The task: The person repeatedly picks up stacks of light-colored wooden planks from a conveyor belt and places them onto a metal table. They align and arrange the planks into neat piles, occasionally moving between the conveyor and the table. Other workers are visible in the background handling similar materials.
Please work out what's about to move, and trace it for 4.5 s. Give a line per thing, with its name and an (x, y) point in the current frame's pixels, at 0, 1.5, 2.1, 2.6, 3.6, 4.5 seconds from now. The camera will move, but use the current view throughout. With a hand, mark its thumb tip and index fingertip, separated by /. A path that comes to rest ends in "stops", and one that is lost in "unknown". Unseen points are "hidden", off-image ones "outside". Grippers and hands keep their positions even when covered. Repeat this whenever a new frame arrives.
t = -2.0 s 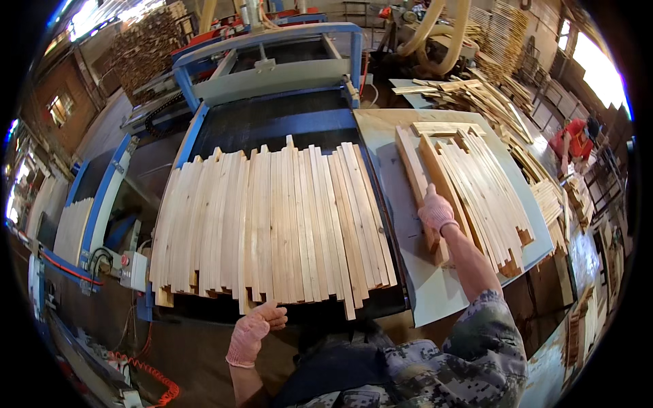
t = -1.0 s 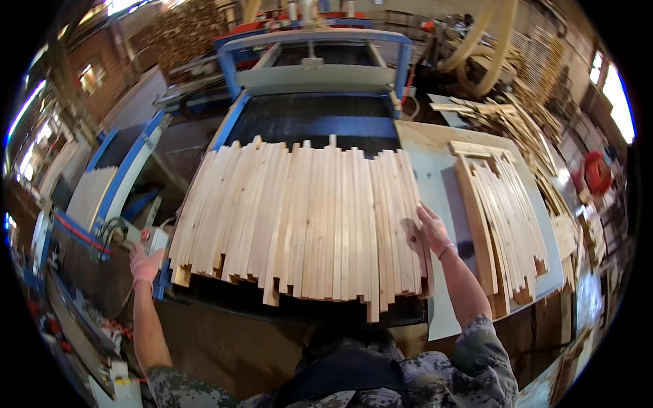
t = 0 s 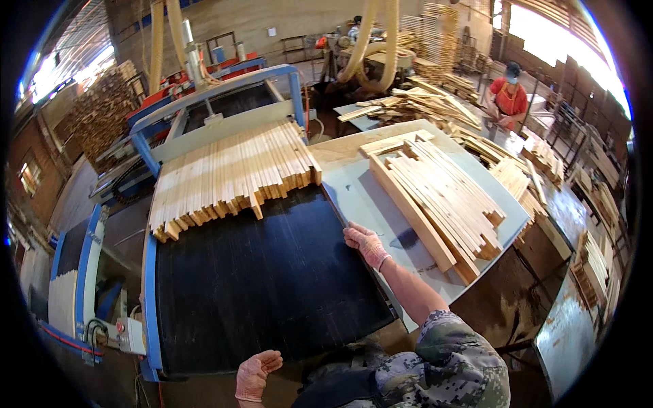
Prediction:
stack of pale wooden strips: (439, 202) (451, 197) (436, 197) (391, 229) (172, 300) (177, 294)
left hand: (258, 356)/(273, 352) (430, 237)/(409, 226) (446, 246)/(419, 232) (390, 277)/(355, 257) (177, 319)/(155, 311) (212, 306)/(220, 298)
right hand: (350, 230)/(348, 224) (486, 254)/(475, 248) (466, 178)/(468, 191) (439, 210)/(445, 220) (217, 289)/(231, 286) (354, 364)/(359, 356)

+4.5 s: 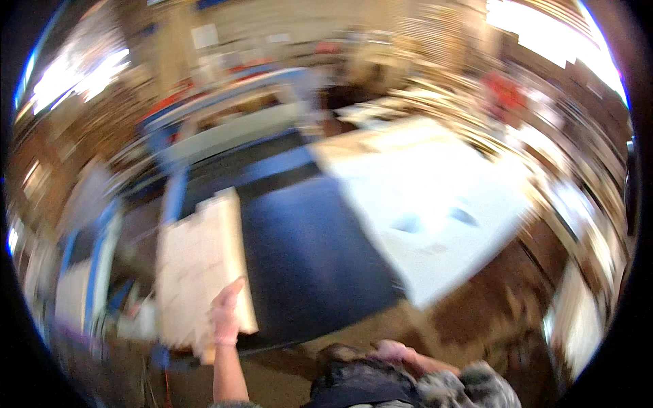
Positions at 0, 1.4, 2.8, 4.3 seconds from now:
wide stack of pale wooden strips: hidden (570, 325) (575, 319) (566, 290)
left hand: (234, 287)/(242, 281) (490, 297)/(486, 298) (560, 295)/(554, 298) (551, 282)/(543, 283)
right hand: (369, 355)/(373, 348) (510, 376)/(504, 381) (556, 368)/(553, 373) (576, 318)/(573, 321)

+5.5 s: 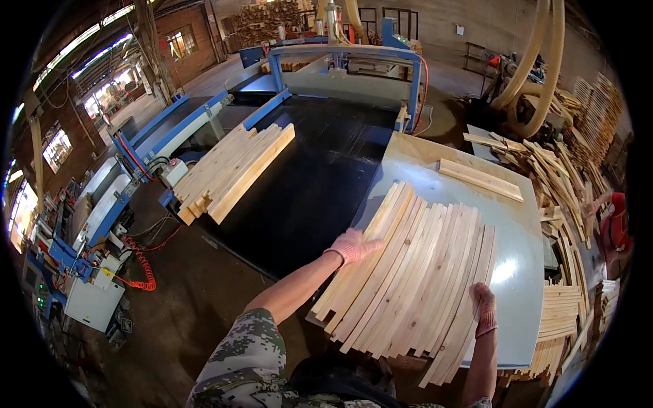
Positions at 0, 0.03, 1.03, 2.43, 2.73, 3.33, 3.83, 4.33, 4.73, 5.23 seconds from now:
wide stack of pale wooden strips: (410, 275) (409, 272) (306, 200) (376, 226) stops
left hand: (381, 245)/(367, 233) (380, 240)/(363, 225) (268, 185)/(258, 168) outside outside outside unknown
right hand: (480, 289)/(482, 292) (478, 284)/(480, 287) (348, 198)/(351, 205) outside outside outside unknown

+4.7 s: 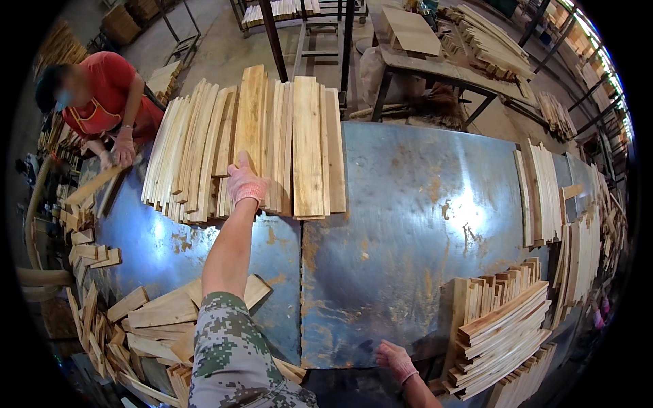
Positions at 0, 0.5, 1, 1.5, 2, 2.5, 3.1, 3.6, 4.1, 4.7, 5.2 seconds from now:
small bundle of yellowish planks: (250, 122) (263, 221) (292, 265) (285, 263) (284, 272) (355, 350) outside outside outside outside outside
left hand: (267, 182)/(240, 152) (285, 282)/(266, 255) (307, 322)/(297, 303) (305, 272)/(278, 267) (304, 298)/(279, 287) (350, 383)/(332, 361) outside outside outside outside outside
right hand: (381, 345)/(380, 347) (352, 329)/(348, 316) (313, 339)/(312, 306) (302, 342)/(305, 307) (312, 360)/(328, 320) (398, 372)/(407, 340) (367, 388)/(366, 366) outside/(345, 392) outside (247, 406)/(253, 406) (291, 407)/outside

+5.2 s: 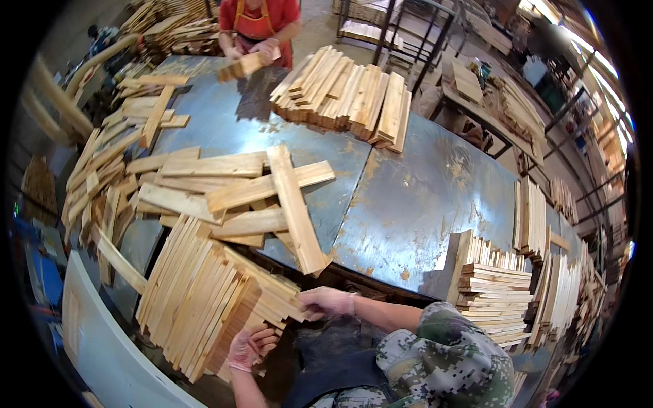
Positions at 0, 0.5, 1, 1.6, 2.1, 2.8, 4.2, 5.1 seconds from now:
batch of thin pale wooden strips: (381, 107) (381, 107) (378, 112) (373, 111) (370, 111) (374, 112) (399, 234) (395, 232)
bunch of knotty wooden boards: hidden (367, 98) (367, 98) (367, 98) (367, 98) (371, 102) (400, 224) (396, 229)
bunch of wide wooden boards: (391, 106) (391, 106) (391, 106) (391, 106) (391, 106) (394, 107) (423, 239) (438, 243)
left hand: (249, 325)/(257, 333) (334, 180)/(326, 183) (324, 131)/(315, 131) (329, 131)/(316, 131) (329, 136)/(314, 131) (343, 137)/(333, 126) (382, 281)/(373, 252) (384, 269)/(372, 242)
right hand: (300, 297)/(305, 303) (402, 177)/(411, 175) (393, 148)/(403, 147) (387, 139)/(392, 138) (391, 142)/(397, 139) (398, 134)/(402, 136) (403, 277)/(426, 266) (416, 270)/(420, 262)

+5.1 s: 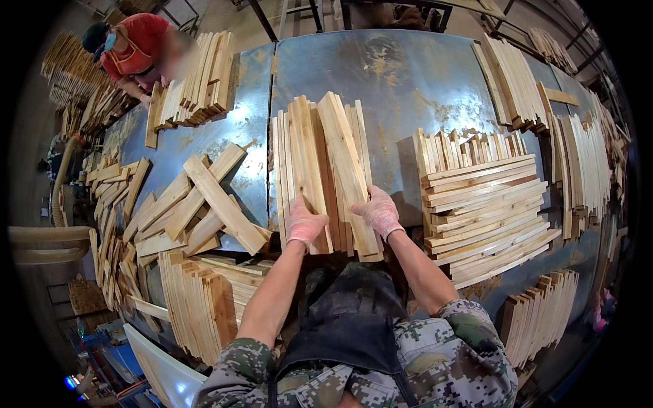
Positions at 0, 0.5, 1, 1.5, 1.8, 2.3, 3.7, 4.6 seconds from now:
bunch of knotty wooden boards: (309, 175) (325, 202) (323, 205) (323, 202) (316, 207) (313, 218) (214, 333) hidden
bunch of wide wooden boards: (349, 175) (335, 200) (335, 205) (345, 198) (350, 200) (342, 207) (223, 333) hidden
left hand: (324, 219)/(302, 196) (336, 248)/(332, 223) (344, 198)/(318, 197) (345, 200)/(316, 192) (327, 203)/(317, 203) (324, 207)/(319, 205) (238, 337)/(227, 331) (287, 188)/(273, 185)
right hand: (354, 209)/(365, 194) (341, 232)/(352, 209) (350, 220)/(351, 207) (357, 225)/(355, 206) (375, 220)/(359, 206) (365, 219)/(353, 204) (314, 278)/(317, 261) (370, 164)/(376, 169)

